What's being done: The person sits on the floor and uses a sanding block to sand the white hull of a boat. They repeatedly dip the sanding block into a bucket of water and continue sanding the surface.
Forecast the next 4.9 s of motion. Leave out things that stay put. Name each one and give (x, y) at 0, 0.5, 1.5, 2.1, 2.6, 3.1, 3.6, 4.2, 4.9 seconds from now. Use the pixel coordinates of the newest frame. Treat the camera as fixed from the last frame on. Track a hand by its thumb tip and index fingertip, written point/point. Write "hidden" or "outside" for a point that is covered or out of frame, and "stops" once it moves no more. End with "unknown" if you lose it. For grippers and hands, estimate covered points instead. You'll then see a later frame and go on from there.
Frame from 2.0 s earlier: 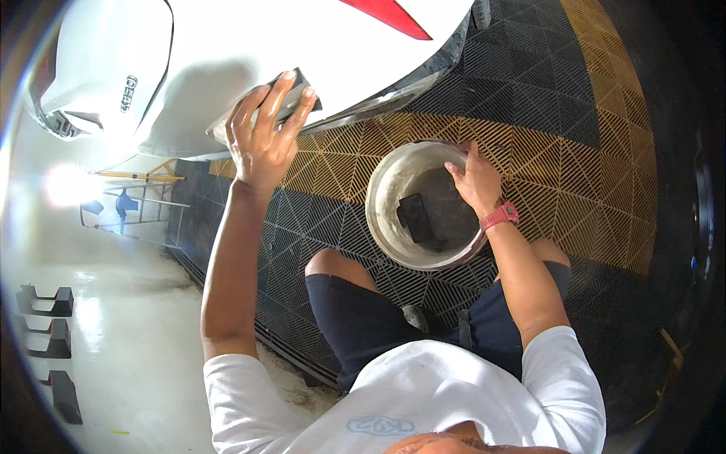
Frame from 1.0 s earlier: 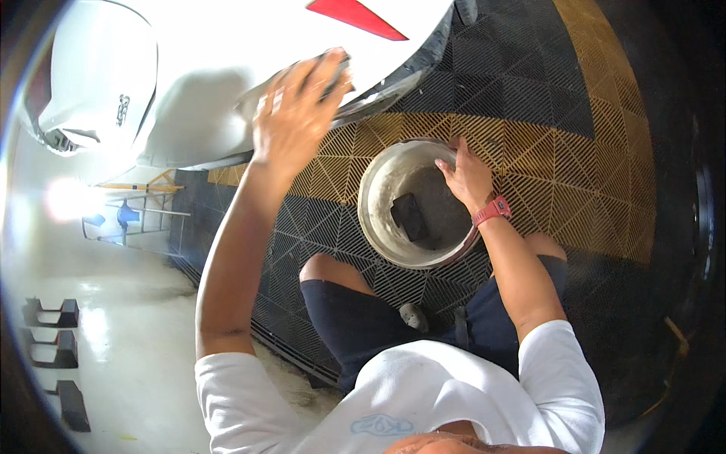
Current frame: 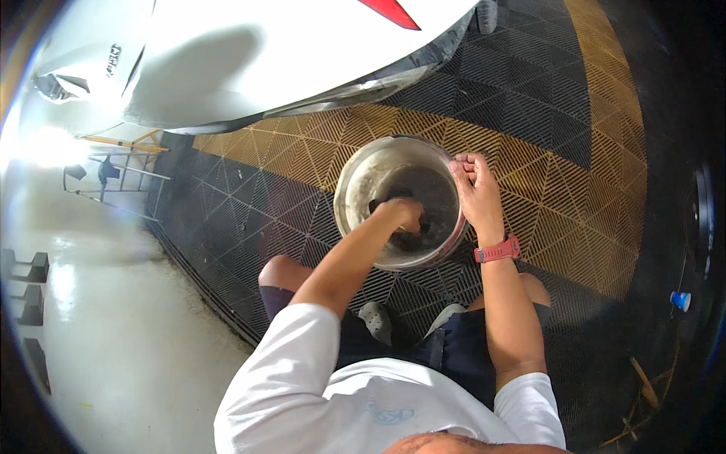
black and yellow sanding block: (420, 224) (325, 37) (301, 59) (392, 175) (406, 159) (384, 173) (388, 178) (365, 180) (372, 187)
grey sandpaper strip: hidden (323, 39) (298, 62) (394, 199) (377, 209) (397, 211) (398, 201) (392, 167) (389, 166)
left hand: (413, 233)/(415, 219) (296, 68)/(334, 45) (295, 88)/(315, 64) (400, 204)/(388, 168) (352, 193)/(380, 180) (373, 179)/(391, 175) (363, 175)/(379, 165) (340, 184)/(360, 160) (351, 186)/(373, 161)
right hand: (450, 165)/(458, 160) (430, 163)/(447, 153) (429, 162)/(446, 150) (396, 185)/(411, 172) (423, 165)/(427, 154) (413, 165)/(399, 165) (378, 213)/(406, 156) (401, 192)/(403, 158) (389, 196)/(406, 161)

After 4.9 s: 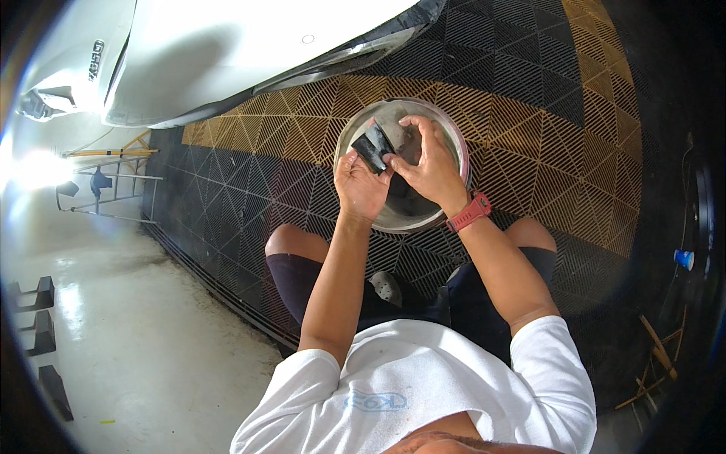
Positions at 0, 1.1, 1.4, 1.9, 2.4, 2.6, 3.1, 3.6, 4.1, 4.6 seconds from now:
black and yellow sanding block: (373, 149) (382, 151) (403, 146) (389, 151) (372, 156) (373, 39) (421, 139) (398, 65) (383, 27) (350, 10)
grey sandpaper strip: (388, 127) (397, 179) (402, 150) (387, 153) (367, 158) (411, 86) (430, 179) (397, 68) (383, 26) (356, 8)
left hand: (352, 150)/(372, 124) (378, 154)/(353, 132) (389, 177)/(381, 157) (390, 173)/(386, 163) (374, 128)/(392, 129) (377, 111)/(391, 113) (327, 37)/outside (384, 169)/(378, 157) (391, 171)/(382, 168) (385, 171)/(376, 169)
right hand: (391, 157)/(405, 121) (380, 168)/(386, 158) (399, 156)/(411, 146) (420, 178)/(417, 170) (389, 168)/(378, 148) (374, 72)/(384, 52) (417, 142)/(419, 140) (399, 90)/(402, 55) (397, 38)/(363, 24) (369, 34)/(331, 9)

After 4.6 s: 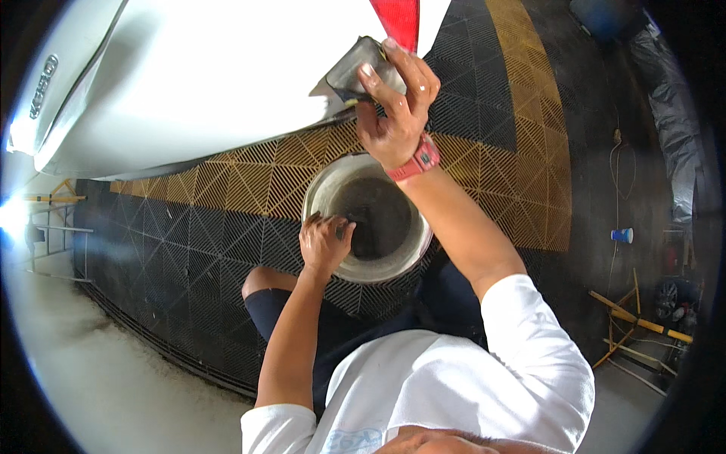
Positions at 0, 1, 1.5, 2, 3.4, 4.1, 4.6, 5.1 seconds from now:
black and yellow sanding block: (363, 72) (422, 151) (396, 210) (392, 206) (401, 208) hidden hidden (401, 164)
grey sandpaper strip: (370, 70) (424, 142) (391, 210) (388, 206) (397, 207) hidden hidden (396, 168)
left hand: (353, 224)/(341, 221) (346, 216)/(343, 214) (207, 290)/(182, 294) (346, 451)/outside (393, 407)/(426, 391) (369, 228)/(361, 220) (357, 211)/(343, 199) (350, 159)/(356, 161)
right hand: (370, 96)/(355, 71) (404, 166)/(424, 143) (389, 219)/(395, 194) (389, 216)/(396, 192) (390, 218)/(399, 193) (376, 199)/(379, 184) (371, 209)/(368, 201) (389, 179)/(396, 172)

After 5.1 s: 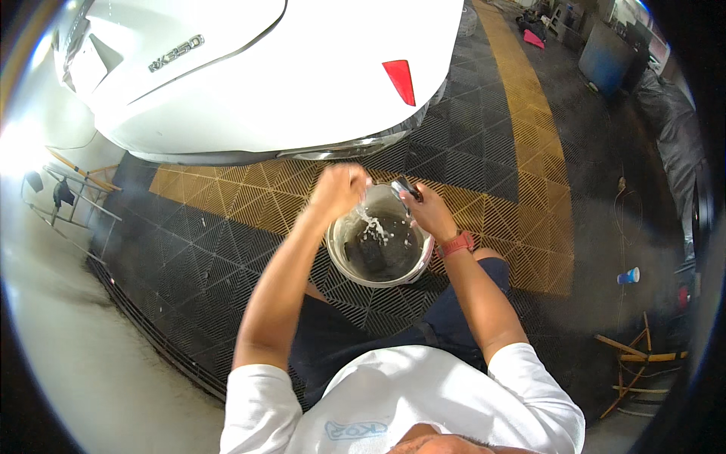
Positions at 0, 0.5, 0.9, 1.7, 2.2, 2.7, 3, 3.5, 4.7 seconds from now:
black and yellow sanding block: (405, 190) (401, 208) (399, 213) (388, 216) (392, 219) (374, 225) (377, 227) (374, 213) (347, 168)
grey sandpaper strip: (400, 193) (403, 233) (407, 242) (398, 236) (389, 207) (377, 226) (383, 230) (382, 234) (349, 170)
left hand: (365, 176)/(369, 180) (374, 155)/(384, 127) (383, 212)/(383, 206) (377, 220)/(369, 197) (359, 208)/(384, 206) (341, 211)/(371, 201) (374, 223)/(375, 210) (373, 208)/(364, 214) (353, 191)/(358, 175)
right hand: (394, 198)/(402, 198) (413, 200)/(400, 204) (407, 214)/(398, 215) (399, 219)/(398, 204) (395, 218)/(392, 205) (388, 227)/(386, 215) (388, 222)/(398, 208) (381, 215)/(390, 210) (397, 209)/(409, 193)

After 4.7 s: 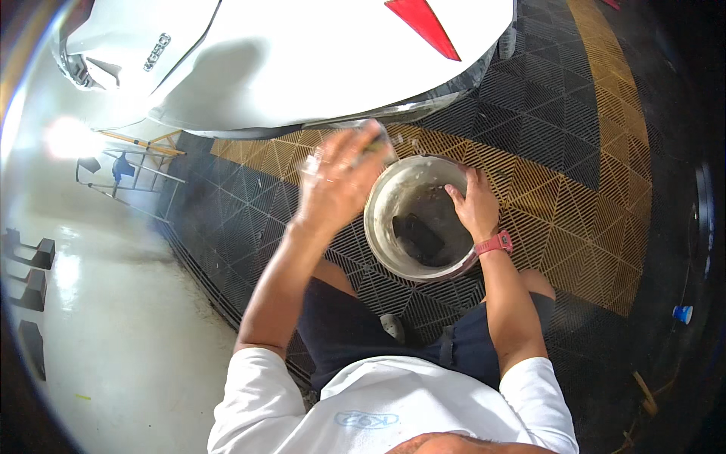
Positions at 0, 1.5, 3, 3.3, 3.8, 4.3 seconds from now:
black and yellow sanding block: (375, 143) (397, 51) (399, 105) (413, 190) (421, 194) (420, 190)
grey sandpaper strip: (378, 145) (389, 52) (408, 115) (416, 190) stops
left hand: (384, 171)/(389, 151) (362, 85)/(389, 75) (399, 133)/(413, 107) (423, 198)/(414, 179) (426, 209)/(415, 180) (435, 209)/(417, 177)
right hand: (449, 187)/(465, 169) (450, 190)/(468, 167) (449, 180)/(465, 162) (423, 195)/(423, 178) (440, 189)/(428, 184) (447, 182)/(426, 186)

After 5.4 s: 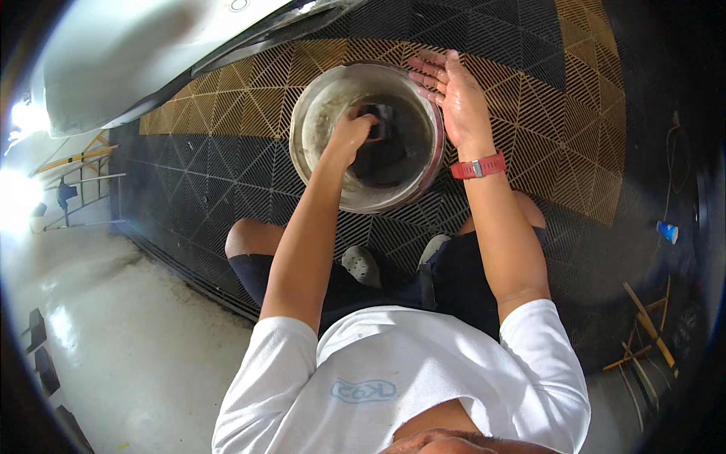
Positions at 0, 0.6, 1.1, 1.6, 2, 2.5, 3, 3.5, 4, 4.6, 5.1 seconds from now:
black and yellow sanding block: (375, 123) (384, 124) (390, 125) (356, 103) (322, 101) (341, 114) (321, 93) (342, 85) (361, 96) (338, 111) (359, 110)
grey sandpaper strip: (383, 121) (385, 133) (385, 143) (363, 142) (389, 104) (373, 91) (381, 90) (357, 119) (330, 91) (350, 115) hidden
left hand: (377, 119)/(374, 104) (403, 155)/(397, 145) (389, 124)/(377, 114) (336, 109)/(339, 100) (311, 113)/(303, 92) (324, 115)/(322, 90) (310, 107)/(305, 93) (323, 103)/(325, 98) (334, 103)/(322, 87) (325, 107)/(326, 96) (356, 91)/(350, 104)
right hand: (451, 49)/(418, 54) (455, 70)/(426, 74) (424, 73)/(410, 75) (392, 78)/(365, 91) (409, 68)/(373, 73) (392, 87)/(400, 80) (386, 104)/(381, 80) (363, 121)/(361, 97) (372, 100)/(361, 102) (361, 123)/(368, 79) (373, 125)/(377, 103)

